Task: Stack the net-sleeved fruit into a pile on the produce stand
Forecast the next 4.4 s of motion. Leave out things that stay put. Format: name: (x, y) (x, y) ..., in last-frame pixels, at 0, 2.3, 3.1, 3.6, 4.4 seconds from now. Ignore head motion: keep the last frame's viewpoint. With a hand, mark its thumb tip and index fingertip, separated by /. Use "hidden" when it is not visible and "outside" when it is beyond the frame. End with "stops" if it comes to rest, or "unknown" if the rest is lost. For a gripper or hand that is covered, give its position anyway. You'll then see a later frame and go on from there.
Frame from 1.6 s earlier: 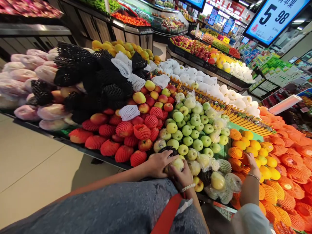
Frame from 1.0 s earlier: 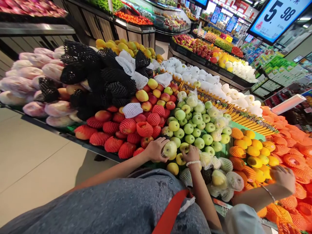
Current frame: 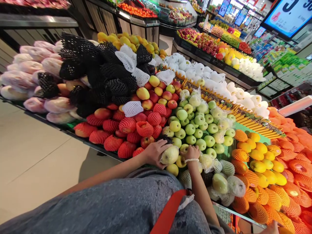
plastic-wrapped pale apple: (170, 155) (175, 161) stops
plastic-wrapped pale apple: hidden (241, 187) (190, 160) (195, 162) (188, 168)
white foam net: (236, 186) (243, 183) (185, 152) (170, 129) (147, 82)
left hand: (166, 165)/(172, 146) (159, 93)/(158, 70) (183, 143)/(188, 144) (167, 120)/(169, 120) (168, 103)/(161, 102)
right hand: (183, 152)/(188, 149) (233, 177)/(251, 184) (185, 162)/(191, 153) (202, 164)/(196, 153) (187, 175)/(190, 160)

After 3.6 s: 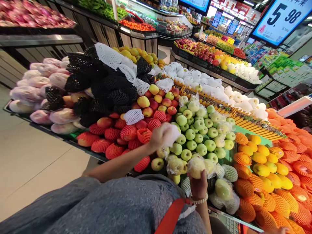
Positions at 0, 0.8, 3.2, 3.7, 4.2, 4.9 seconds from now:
plastic-wrapped pale apple: (196, 167) (190, 174) (194, 174) stops
white foam net: (170, 135) (145, 90) stops
green apple: hidden hidden (234, 170) (207, 164) (200, 156) (229, 158)
white foam net: (230, 173) (230, 173) (242, 172) (218, 174) (219, 173) (186, 133)
left hand: (167, 127)/(168, 126) (167, 110)/(161, 109) (197, 163)/(203, 154) (212, 187)/(211, 154) (204, 171)/(204, 147) (183, 129)/(184, 129)
right hand: (203, 169)/(197, 158) (189, 181)/(191, 166) (243, 172)/(235, 167) unknown

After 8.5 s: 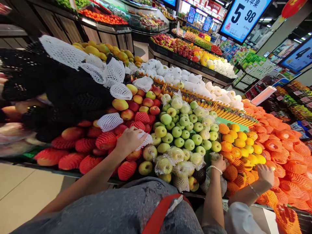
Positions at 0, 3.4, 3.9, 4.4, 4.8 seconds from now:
right hand: (213, 159)/(217, 155) (192, 163)/(198, 158) (199, 159)/(198, 157) (199, 160)/(202, 164) (195, 177)/(203, 170)

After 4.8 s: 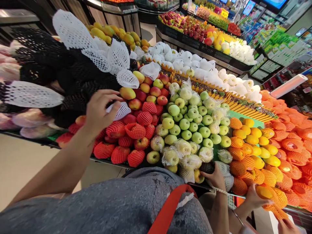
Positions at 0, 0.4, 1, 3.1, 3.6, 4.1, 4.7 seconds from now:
black foam net: (207, 168) (203, 155) (196, 162) (100, 37) (101, 42) stops
green apple: (207, 169) (198, 162) (186, 157) hidden hidden hidden hidden
white foam net: (223, 168) (223, 168) (223, 168) hidden hidden (211, 168) (191, 161)
yellow-green apple: hidden hidden hidden hidden hidden (210, 167) (193, 160)
left hand: (122, 102)/(121, 100) (188, 170)/(195, 157) (190, 169)/(189, 147) (102, 26)/(98, 28) (171, 143)/(175, 141) (193, 172)/(202, 158) (192, 171)/(195, 148)
right hand: (201, 171)/(210, 166) (209, 161)/(200, 152) (192, 161)/(205, 151) unknown

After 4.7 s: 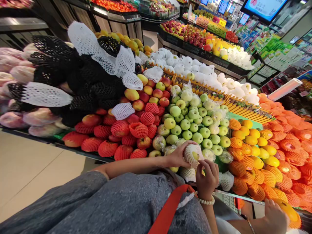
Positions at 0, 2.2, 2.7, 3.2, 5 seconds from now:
white foam net: (193, 155) (82, 39) stops
yellow-green apple: (195, 156) (218, 165) stops
white foam net: (212, 176) (212, 176) (212, 174) (204, 166) (123, 101)
yellow-green apple: hidden hidden (212, 175) (200, 166) (210, 170)
left hand: (193, 167)/(196, 145) (99, 71)/(88, 58) (130, 95)/(127, 83) (197, 180)/(206, 158) (122, 114)/(121, 106)
right hand: (201, 164)/(197, 161) (217, 178)/(223, 179) (209, 173)/(216, 176) (203, 166)/(201, 160) (257, 160)/(248, 149)

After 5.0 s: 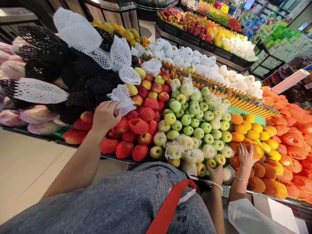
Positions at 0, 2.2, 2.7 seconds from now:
white foam net: (120, 96) (114, 94) (114, 94)
white foam net: (228, 174) (185, 146) (157, 128)
left hand: (121, 110)/(119, 101) (174, 142)/(183, 142) (147, 130)/(155, 126)

